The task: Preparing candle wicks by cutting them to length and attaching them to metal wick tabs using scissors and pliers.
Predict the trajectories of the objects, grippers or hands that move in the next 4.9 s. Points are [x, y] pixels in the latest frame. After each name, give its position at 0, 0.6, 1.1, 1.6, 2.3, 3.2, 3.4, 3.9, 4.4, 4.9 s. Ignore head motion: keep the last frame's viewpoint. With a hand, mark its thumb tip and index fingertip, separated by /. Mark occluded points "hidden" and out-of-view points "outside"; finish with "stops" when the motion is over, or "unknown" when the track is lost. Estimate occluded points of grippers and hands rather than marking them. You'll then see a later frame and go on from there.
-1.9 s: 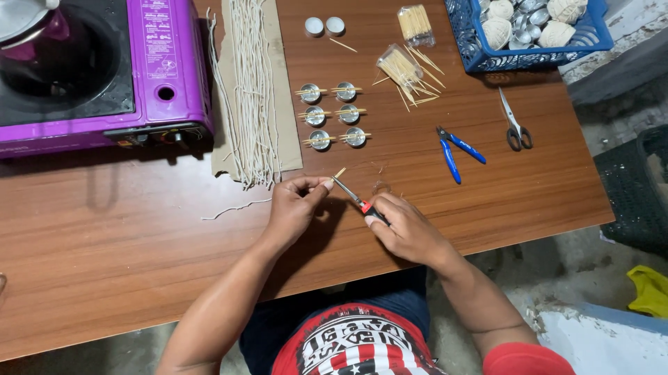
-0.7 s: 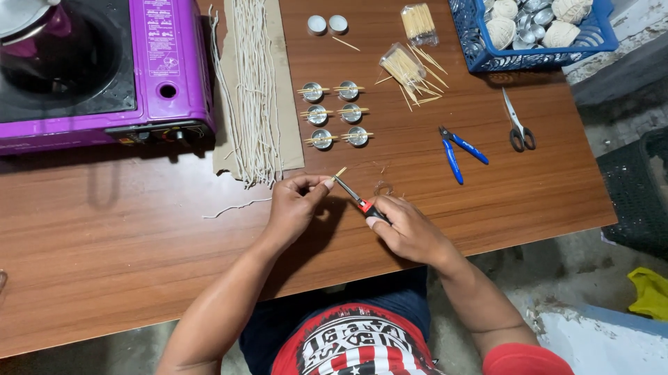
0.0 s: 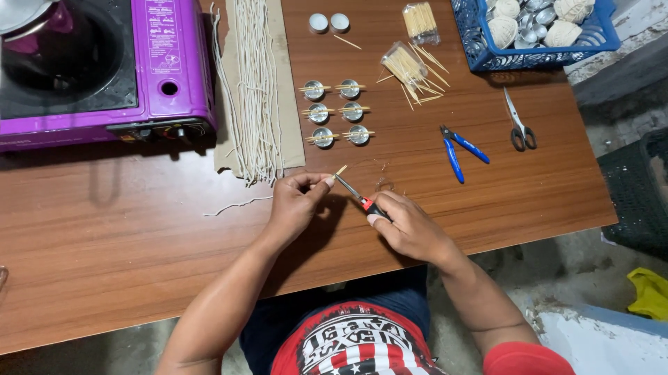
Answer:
red and black needle-nose pliers: [367, 204] [368, 205] [367, 204] [366, 204] [368, 205] [375, 213] stops
wire-bound pair of toothpicks: [334, 177] [333, 177] [333, 177] [332, 177] [333, 177] [338, 207] [339, 209] [342, 211] stops
left hand: [341, 186]/[340, 180] [340, 187]/[340, 180] [339, 188]/[339, 180] [340, 186]/[339, 179] [339, 187]/[339, 179] [335, 208]/[337, 208] [336, 212]/[338, 210] [341, 216]/[342, 215] stops
right hand: [372, 220]/[378, 220] [374, 218]/[379, 218] [375, 218]/[381, 220] [374, 219]/[379, 221] [377, 219]/[379, 219] [381, 232]/[384, 224] [383, 230]/[385, 224] stops

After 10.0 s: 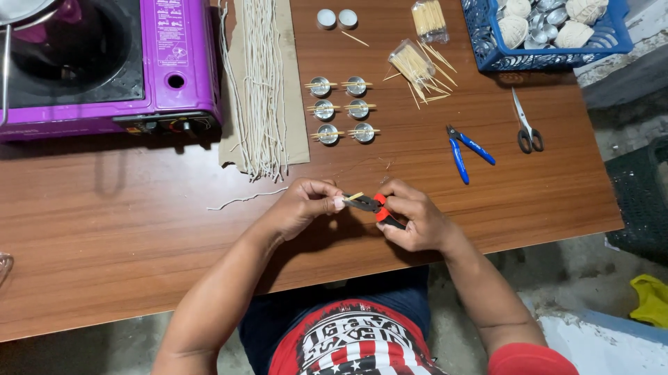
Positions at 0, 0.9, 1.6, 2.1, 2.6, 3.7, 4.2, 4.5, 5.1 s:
red and black needle-nose pliers: [380, 206] [374, 201] [370, 200] stops
wire-bound pair of toothpicks: [347, 200] [345, 182] [342, 178] [341, 177] stops
left hand: [346, 206]/[347, 205] [340, 186]/[341, 182] [337, 184]/[338, 177] stops
right hand: [379, 225]/[390, 220] [374, 218]/[384, 216] [371, 215]/[378, 214] [369, 214]/[375, 213] [366, 209]/[372, 207] [366, 211]/[375, 209] [369, 212]/[379, 210] stops

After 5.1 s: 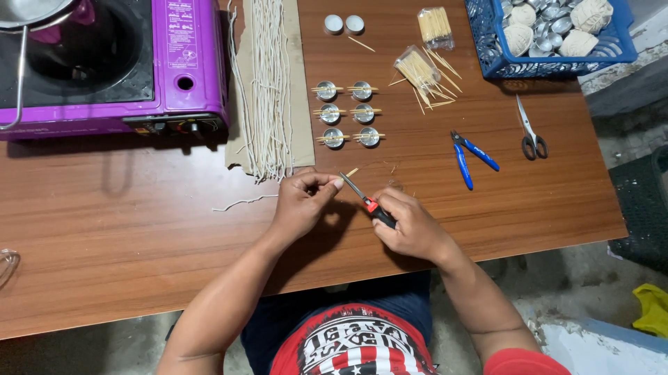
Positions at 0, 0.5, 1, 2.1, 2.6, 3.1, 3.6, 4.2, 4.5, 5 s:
wire-bound pair of toothpicks: [342, 178] [347, 183] [347, 195] [350, 209] [351, 210] [350, 208] [346, 196] [349, 188] stops
left hand: [340, 185]/[340, 179] [342, 190]/[344, 184] [343, 200]/[347, 197] [344, 212]/[348, 209] [347, 214]/[350, 212] [345, 212]/[347, 209] [346, 201]/[348, 198] [344, 192]/[344, 188] stops
right hand: [374, 221]/[383, 219] [376, 223]/[389, 219] [387, 213]/[391, 213] [387, 219]/[394, 219] stops

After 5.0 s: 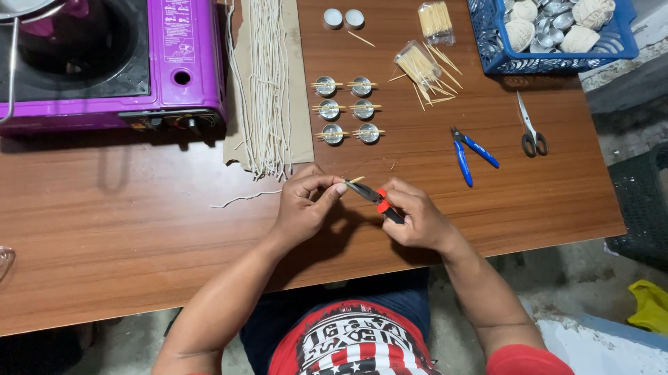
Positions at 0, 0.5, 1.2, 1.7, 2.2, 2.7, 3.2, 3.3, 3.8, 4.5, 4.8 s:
red and black needle-nose pliers: [382, 200] [380, 199] [481, 124] [509, 125] [506, 121] stops
wire-bound pair of toothpicks: [348, 183] [345, 181] [342, 168] [345, 171] [346, 172] [346, 171] [347, 179] [347, 179] [362, 164] stops
left hand: [343, 188]/[343, 183] [341, 184]/[342, 179] [337, 175]/[336, 168] [342, 178]/[340, 169] [343, 180]/[342, 170] [345, 182]/[342, 172] [346, 188]/[341, 170] [344, 187]/[337, 169] [311, 186]/[309, 182] [321, 178]/[318, 178] [326, 170]/[318, 159]
right hand: [385, 217]/[394, 216] [384, 215]/[393, 216] [470, 145]/[487, 138] [503, 138]/[513, 135] [489, 135]/[506, 127] [481, 116]/[484, 114] [350, 182]/[346, 179] [350, 183]/[346, 178] [366, 166]/[362, 162] stops

